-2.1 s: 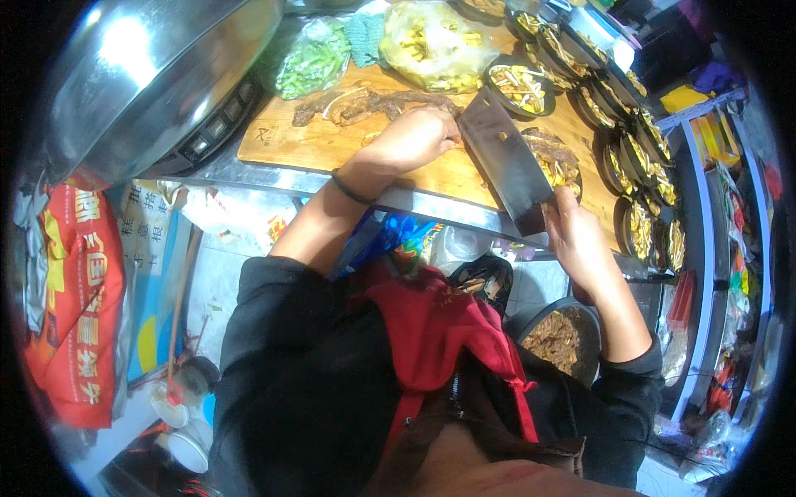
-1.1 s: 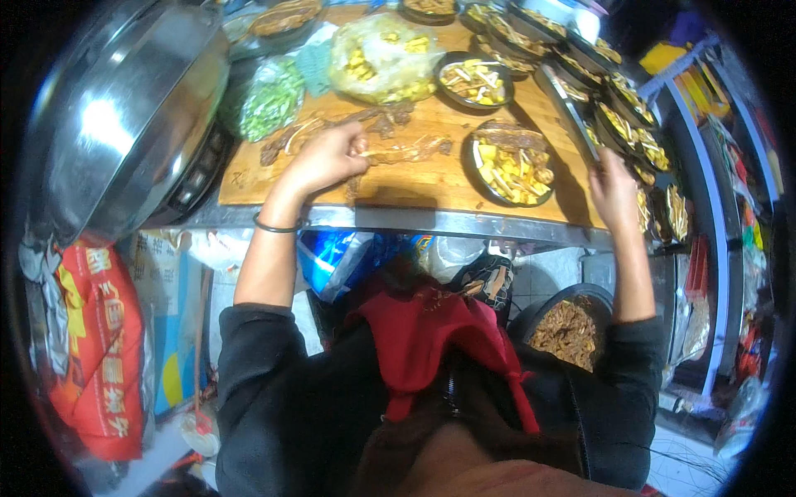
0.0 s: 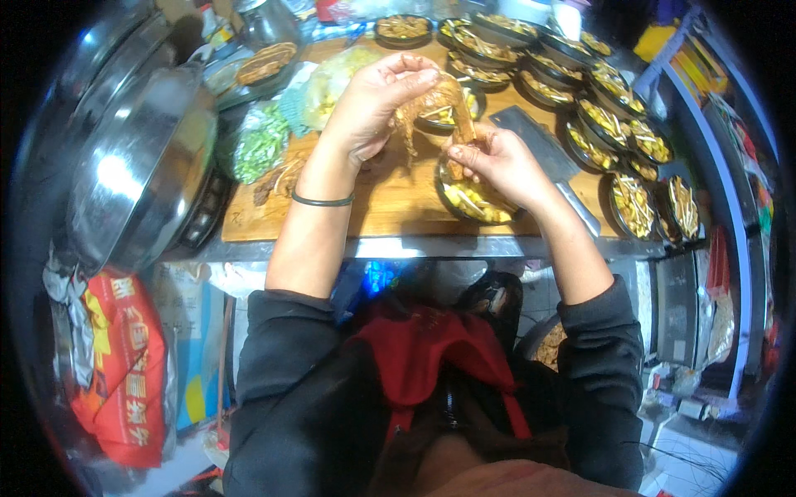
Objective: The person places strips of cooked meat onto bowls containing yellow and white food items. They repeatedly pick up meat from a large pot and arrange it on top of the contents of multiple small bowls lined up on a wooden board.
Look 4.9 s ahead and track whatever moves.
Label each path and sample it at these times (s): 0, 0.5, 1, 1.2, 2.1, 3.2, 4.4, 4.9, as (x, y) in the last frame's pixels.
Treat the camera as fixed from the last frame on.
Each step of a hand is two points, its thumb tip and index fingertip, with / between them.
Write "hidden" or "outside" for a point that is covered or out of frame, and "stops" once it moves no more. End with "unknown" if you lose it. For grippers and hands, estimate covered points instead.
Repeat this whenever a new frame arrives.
light brown pork belly strip: (442, 97) (395, 84) (487, 169) (489, 169) (488, 167) (494, 167) (485, 162) (485, 162)
left hand: (427, 77)/(430, 70) (373, 72)/(379, 64) (471, 170)/(470, 158) (456, 174)/(453, 165) (442, 158)/(438, 161) (449, 165)/(448, 162) (399, 196)/(398, 190) (353, 180)/(361, 171)
right hand: (447, 155)/(447, 151) (425, 117)/(409, 109) (520, 167)/(520, 165) (525, 166)/(528, 159) (531, 162)/(530, 157) (535, 164)/(533, 161) (488, 207)/(489, 194) (555, 200)/(555, 189)

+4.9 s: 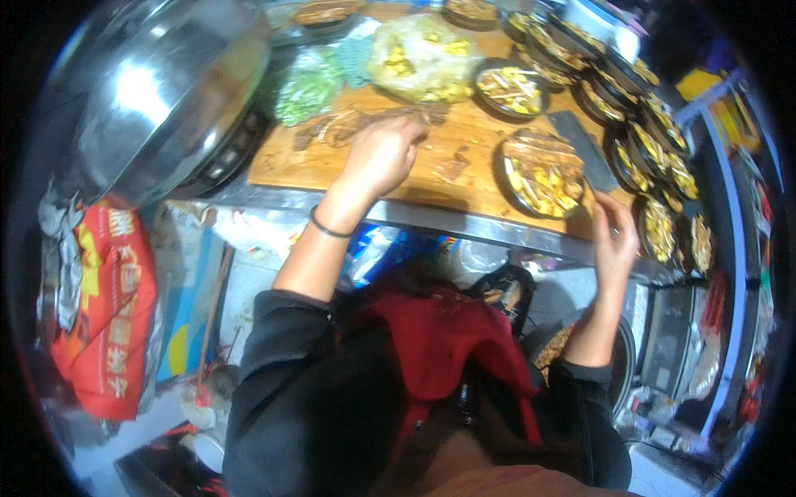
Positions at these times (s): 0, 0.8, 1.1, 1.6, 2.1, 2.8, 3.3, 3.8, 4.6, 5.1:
steel cleaver: (582, 152) (582, 152) (582, 152) (582, 152) (582, 152) (582, 152) (582, 152) (585, 145) (499, 139) (411, 138)
long dark meat strip: (386, 116) (403, 110) (391, 93) (388, 114) (420, 132) (398, 142) (416, 161) (412, 159) (422, 165) (415, 155)
left hand: (410, 143)/(418, 136) (403, 95)/(406, 105) (390, 88)/(401, 86) (400, 98)/(394, 112) (399, 146)/(407, 138) (357, 130)/(362, 120) (367, 140)/(377, 135) (377, 141)/(381, 132) (387, 157)/(390, 148) (389, 160)/(392, 152)
right hand: (596, 208)/(598, 197) (547, 209)/(545, 197) (446, 160)/(440, 145) (431, 125)/(435, 111) (425, 135)/(425, 137) (446, 155)/(451, 147) (613, 200)/(612, 172) (614, 210)/(612, 174) (545, 220)/(552, 218) (440, 185)/(457, 180)

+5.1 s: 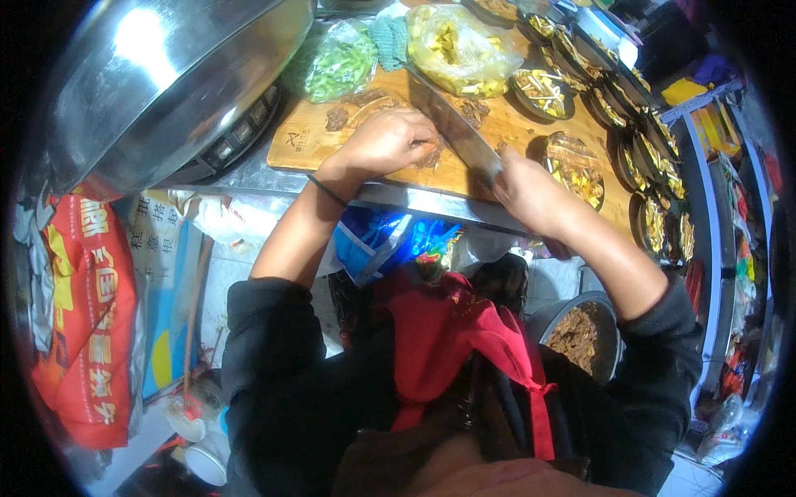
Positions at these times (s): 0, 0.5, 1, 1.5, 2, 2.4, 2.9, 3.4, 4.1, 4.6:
steel cleaver: (454, 128) (526, 80) (601, 162) (589, 145) stops
long dark meat strip: (456, 146) (449, 136) (468, 120) (554, 132) (590, 159) (581, 176) (570, 168) (567, 167) (584, 167) (488, 152)
left hand: (430, 149)/(431, 141) (424, 133)/(415, 128) (456, 118)/(453, 112) (567, 114)/(568, 136) (580, 160)/(574, 157) (566, 164)/(560, 158) (546, 157)/(543, 151) (536, 155)/(537, 149) (565, 170)/(571, 150) (466, 155)/(455, 153)
right hand: (496, 180)/(507, 176) (563, 154)/(561, 142) (611, 205)/(621, 202) (602, 182)/(611, 165) (607, 168)/(601, 164) (600, 183)/(600, 170) (592, 171)/(593, 176) (590, 170)/(593, 174) (611, 168)/(610, 166) (523, 126)/(522, 117)

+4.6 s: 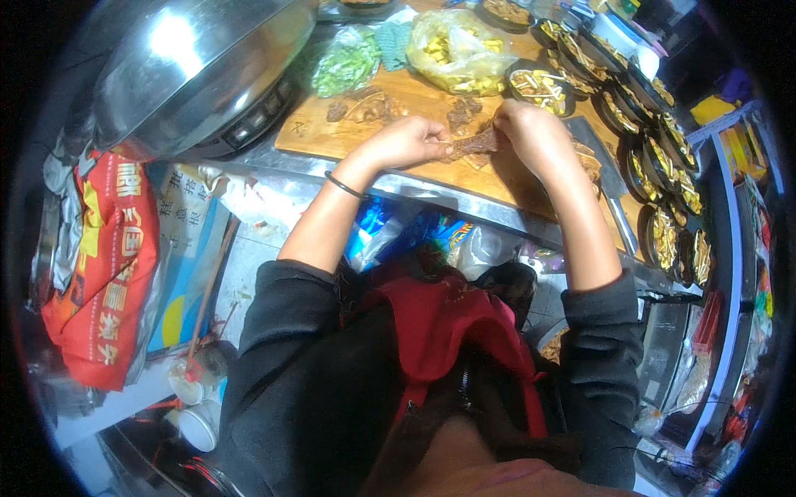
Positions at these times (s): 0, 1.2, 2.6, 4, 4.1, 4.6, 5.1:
steel cleaver: (595, 155) (654, 169) (431, 119) (585, 135) stops
long dark meat strip: (474, 144) (446, 141) hidden (595, 153) (595, 158) (557, 161) (558, 162)
left hand: (452, 147)/(444, 146) (410, 147)/(414, 131) (390, 137)/(392, 132) (605, 144)/(605, 134) (604, 150)/(604, 140) (539, 155)/(533, 149) (535, 156)/(532, 145)
right hand: (507, 118)/(508, 111) (652, 240)/(654, 228) (468, 164)/(477, 143) (615, 179)/(623, 157) (602, 177)/(604, 146) (577, 161)/(579, 163) (577, 166)/(580, 167)

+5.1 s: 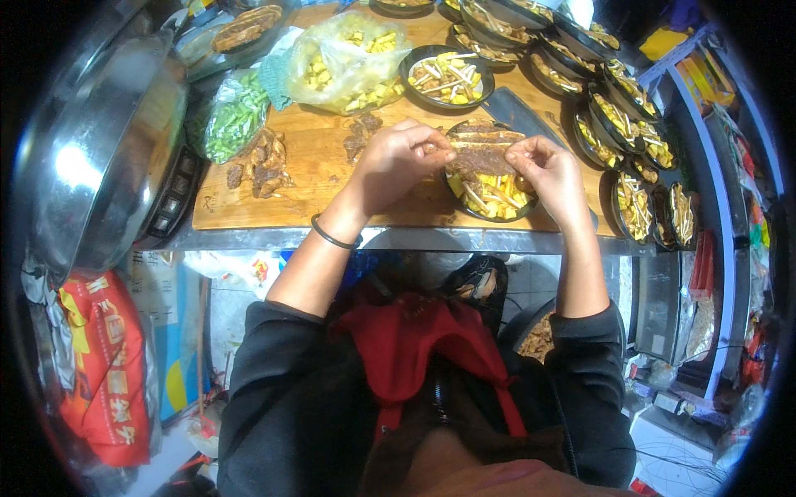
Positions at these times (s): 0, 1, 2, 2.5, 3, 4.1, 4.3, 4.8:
steel cleaver: (516, 114) (516, 114) (511, 113) (363, 174) (321, 146) (530, 124) stops
short dark meat slice: hidden (339, 180) (350, 188) (353, 193) (346, 189) (357, 153) (436, 158) (487, 156)
left hand: (450, 162)/(444, 150) (316, 149)/(311, 138) (335, 199)/(336, 196) (335, 196)/(336, 193) (331, 199)/(343, 188) (357, 147)/(361, 137) (422, 134)/(429, 122) (471, 154)/(460, 145)
right hand: (507, 157)/(511, 156) (500, 172)/(486, 152) (550, 225)/(560, 202) (418, 230)/(439, 218) (361, 186)/(385, 175) (555, 172)/(567, 158) (557, 154)/(567, 143) (504, 153)/(506, 150)

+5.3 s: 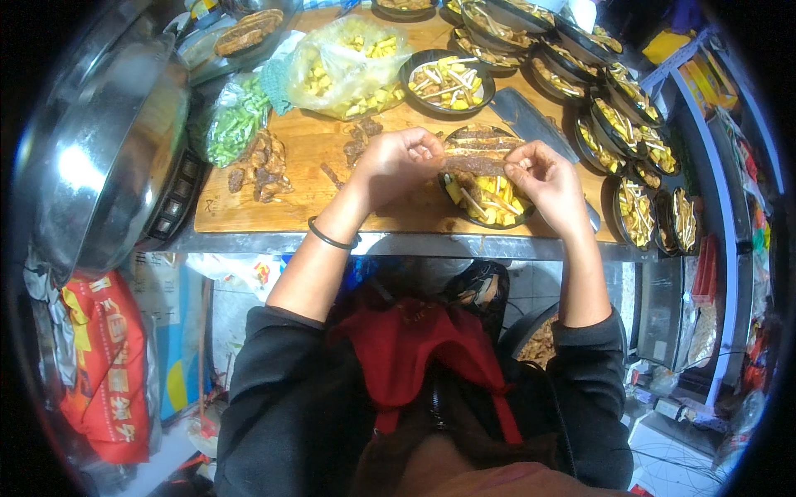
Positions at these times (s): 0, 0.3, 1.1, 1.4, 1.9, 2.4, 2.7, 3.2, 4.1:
small dark meat scrap: (236, 180) (236, 180) (236, 180) (237, 179) (336, 163) (358, 183) (356, 184) (346, 164) (330, 129)
broad brown meat piece: (270, 186) (270, 186) (270, 186) (270, 186) (270, 186) (270, 186) (270, 186) (276, 180) (286, 169)
left hand: (446, 164)/(441, 163) (436, 168)/(439, 160) (399, 169)/(399, 159) (243, 179)/(235, 176) (329, 161)/(328, 154) (352, 187)/(356, 164) (337, 185)/(341, 164) (287, 190)/(286, 181) (282, 175)/(279, 161)
right hand: (507, 168)/(509, 164) (509, 167)/(511, 164) (541, 171)/(540, 166) (541, 183)/(540, 177) (372, 198)/(375, 160) (374, 171)/(381, 163) (375, 186)/(380, 180) (373, 182)/(372, 172) (303, 223)/(284, 204)

